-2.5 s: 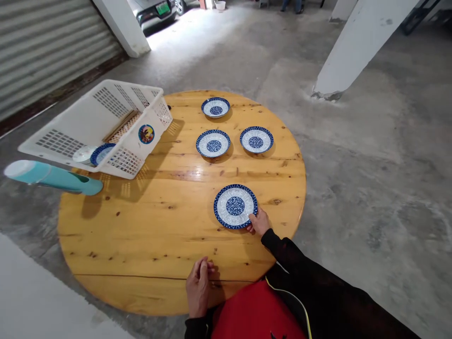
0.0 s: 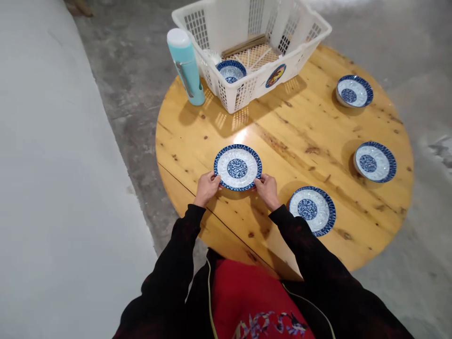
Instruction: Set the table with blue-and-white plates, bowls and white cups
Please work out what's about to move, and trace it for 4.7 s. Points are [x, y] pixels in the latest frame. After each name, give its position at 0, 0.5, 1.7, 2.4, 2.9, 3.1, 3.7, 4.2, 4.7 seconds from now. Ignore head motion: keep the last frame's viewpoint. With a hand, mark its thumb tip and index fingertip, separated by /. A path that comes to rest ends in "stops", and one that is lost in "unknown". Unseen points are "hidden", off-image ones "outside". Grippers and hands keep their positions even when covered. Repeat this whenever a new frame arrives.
blue-and-white plate: [238, 168] [232, 172] [233, 158] [233, 156] [234, 156] [232, 156] [227, 160] stops
left hand: [221, 177]/[222, 180] [215, 177]/[214, 182] [213, 159]/[211, 164] [219, 164]/[215, 168] [217, 164]/[215, 167] [218, 164]/[215, 168] [211, 167]/[209, 170] [206, 168]/[206, 175] [201, 183]/[204, 185]
right hand: [256, 180]/[256, 183] [247, 186]/[246, 186] [242, 173]/[241, 176] [238, 178]/[236, 182] [237, 177]/[234, 182] [237, 177]/[235, 182] [229, 179]/[228, 186] [231, 195]/[229, 201] [246, 233]/[243, 237]

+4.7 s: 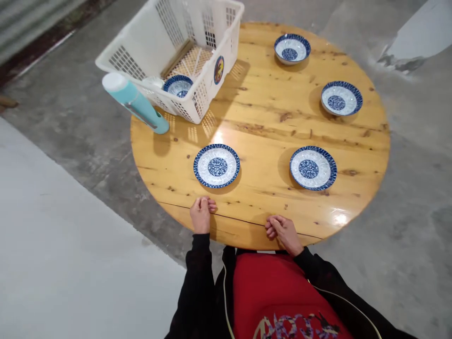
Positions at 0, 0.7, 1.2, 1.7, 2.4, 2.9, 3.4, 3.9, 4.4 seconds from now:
left hand: [206, 198]/[210, 199] [302, 255]/[303, 259] [370, 267]/[367, 267] [399, 219]/[393, 221] [424, 170]/[422, 174] outside/[451, 136] [430, 80]/[427, 86] [394, 65]/[393, 70] [378, 32]/[376, 38]
right hand: [269, 218]/[268, 223] [357, 258]/[347, 253] [401, 288]/[387, 281] [441, 246]/[422, 245] outside/[433, 186] outside [450, 88]/[434, 98] [420, 64]/[408, 76] [400, 22]/[388, 35]

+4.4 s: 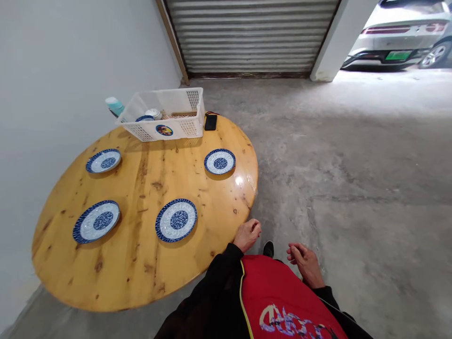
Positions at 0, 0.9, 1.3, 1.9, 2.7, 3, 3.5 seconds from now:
left hand: [258, 225]/[260, 230] [263, 176]/[263, 179] [243, 160]/[246, 161] [232, 163]/[235, 160] [234, 159]/[237, 158] [234, 152]/[234, 153] [229, 133]/[230, 135]
right hand: [289, 247]/[288, 248] [311, 194]/[309, 199] [302, 160]/[301, 164] [276, 143]/[276, 148] [259, 120]/[259, 126] [254, 121]/[255, 127] [241, 122]/[243, 127]

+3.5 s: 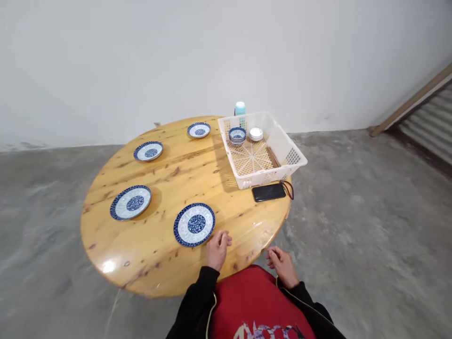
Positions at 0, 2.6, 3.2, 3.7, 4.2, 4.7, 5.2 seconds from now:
stack of blue-and-white bowls: [237, 137] [221, 120] [187, 164] [185, 164] stops
right hand: [269, 250]/[267, 254] [224, 124]/[223, 123] [193, 164]/[191, 163] [190, 166]/[188, 164] [185, 165]/[184, 166] [193, 160]/[196, 164] [242, 219]/[243, 222]

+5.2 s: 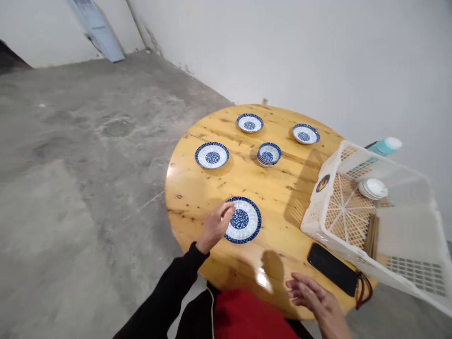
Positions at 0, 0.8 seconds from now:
left hand: [233, 209]/[237, 208] outside
right hand: [299, 283]/[291, 276] outside

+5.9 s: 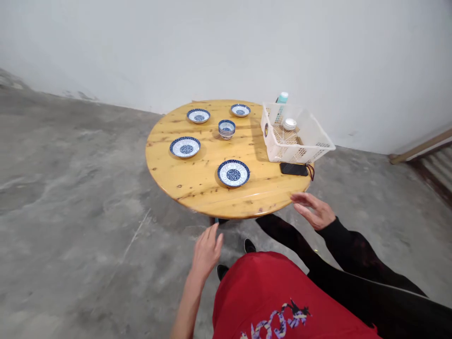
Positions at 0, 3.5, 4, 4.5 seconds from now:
black jacket: hidden [151, 298] [217, 266] [174, 278]
right hand: [295, 207]/[292, 200] [276, 206]/[272, 204] [212, 266]/[207, 273] [209, 277]/[195, 265]

